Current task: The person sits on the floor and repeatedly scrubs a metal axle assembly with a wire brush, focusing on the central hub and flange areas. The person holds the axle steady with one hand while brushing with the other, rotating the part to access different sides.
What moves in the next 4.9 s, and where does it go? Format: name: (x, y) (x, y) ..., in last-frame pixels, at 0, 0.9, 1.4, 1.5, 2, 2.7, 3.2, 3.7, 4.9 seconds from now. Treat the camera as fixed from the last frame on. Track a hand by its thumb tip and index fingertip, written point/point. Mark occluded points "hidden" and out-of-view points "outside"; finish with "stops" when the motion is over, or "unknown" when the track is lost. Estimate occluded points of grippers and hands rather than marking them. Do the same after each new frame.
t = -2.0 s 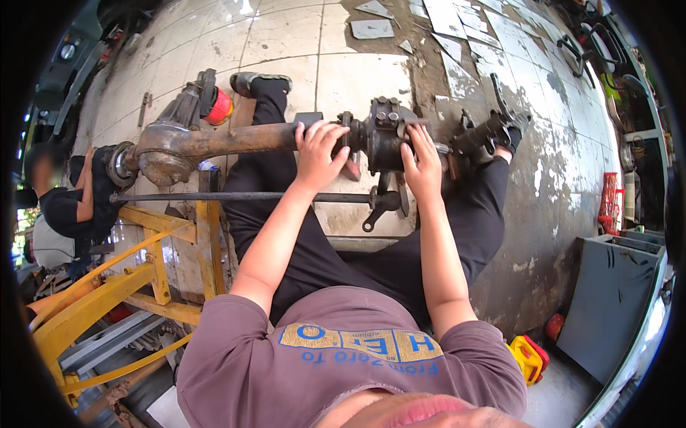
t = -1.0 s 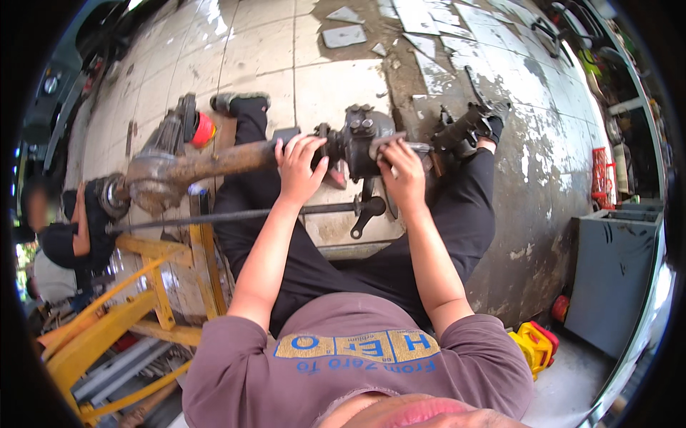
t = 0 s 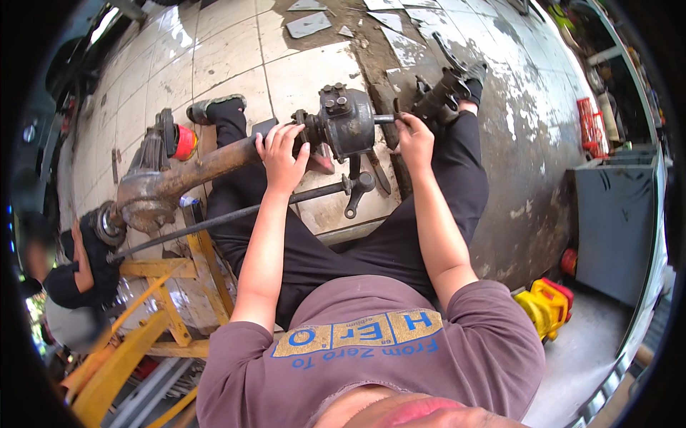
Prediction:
wooden-handled wire brush: (379, 171) (379, 171) (379, 171) (379, 171) (379, 171) (374, 167) (392, 153) (324, 152) (364, 125)
brown piece of sandpaper: (398, 112) (384, 154) hidden hidden hidden hidden hidden hidden hidden
right hand: (396, 122)/(398, 117) (387, 155)/(386, 147) (410, 147)/(412, 138) (410, 145)/(413, 137) (412, 147)/(415, 143) (379, 168)/(384, 170) (411, 166)/(410, 151) (396, 156)/(396, 132) (408, 129)/(410, 108)

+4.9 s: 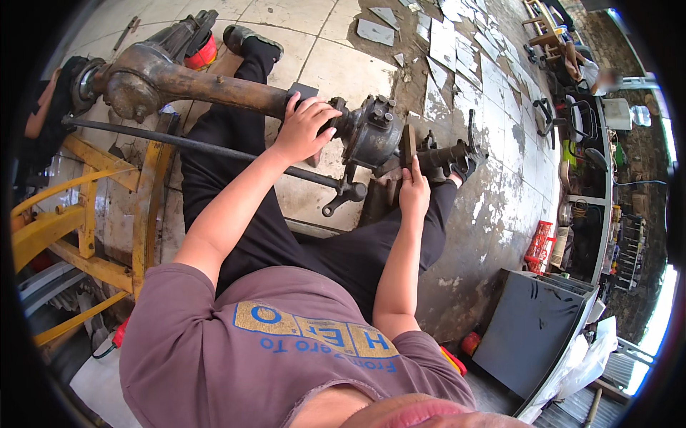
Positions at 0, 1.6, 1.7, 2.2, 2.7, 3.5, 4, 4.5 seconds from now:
wooden-handled wire brush: (409, 150) (438, 163) (440, 163) (422, 152) (425, 153) (453, 155) (429, 130) (432, 147)
left hand: (331, 131)/(338, 115) (326, 135)/(332, 118) (324, 135)/(330, 118) (320, 129)/(325, 111) (315, 127)/(322, 109) (315, 124)/(320, 107) (314, 125)/(319, 108) (331, 129)/(337, 112)
right hand: (409, 169)/(421, 154) (408, 185)/(425, 172) (411, 184)/(430, 172) (388, 175)/(405, 159) (383, 173)/(397, 156) (402, 165)/(424, 151) (385, 157)/(398, 135) (417, 163)/(431, 147)

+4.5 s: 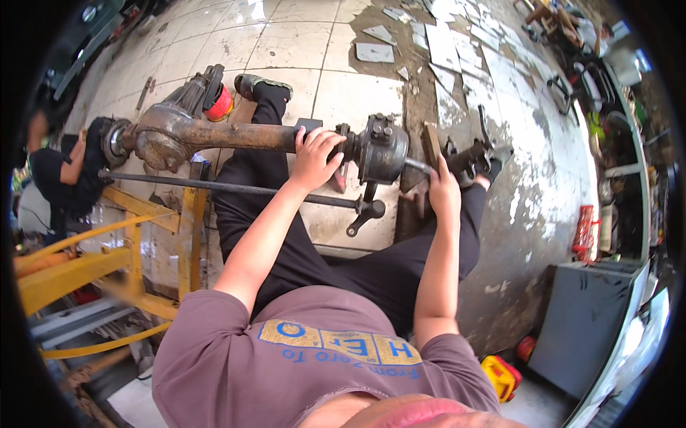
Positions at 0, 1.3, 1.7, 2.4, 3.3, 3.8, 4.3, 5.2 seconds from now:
wooden-handled wire brush: (433, 150) (411, 134) (453, 188) (387, 206) (384, 207) hidden hidden hidden
brown piece of sandpaper: hidden hidden hidden hidden (438, 176) (372, 191) (418, 151) (401, 132)
left hand: (340, 156)/(342, 138) (343, 160)/(344, 143) (340, 159)/(343, 143) (327, 156)/(331, 141) (326, 156)/(329, 143) (369, 192)/(368, 176) (332, 144)/(333, 135) (336, 147)/(337, 138)
right hand: (431, 169)/(441, 151) (425, 170)/(434, 151) (460, 201)/(452, 200) (395, 210)/(396, 209) (430, 181)/(432, 178) (368, 200)/(372, 196) (423, 155)/(424, 144) (402, 141)/(403, 129)

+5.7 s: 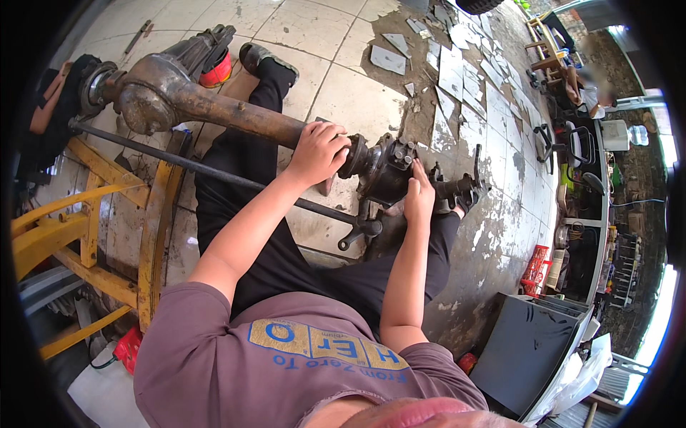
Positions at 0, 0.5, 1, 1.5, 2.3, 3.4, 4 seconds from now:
right hand: (412, 176)/(412, 160) (417, 155)/(413, 145) (406, 173)/(408, 158) (416, 169)/(414, 156) (409, 168)/(411, 152) (392, 187)/(400, 166) (409, 167)/(410, 149)

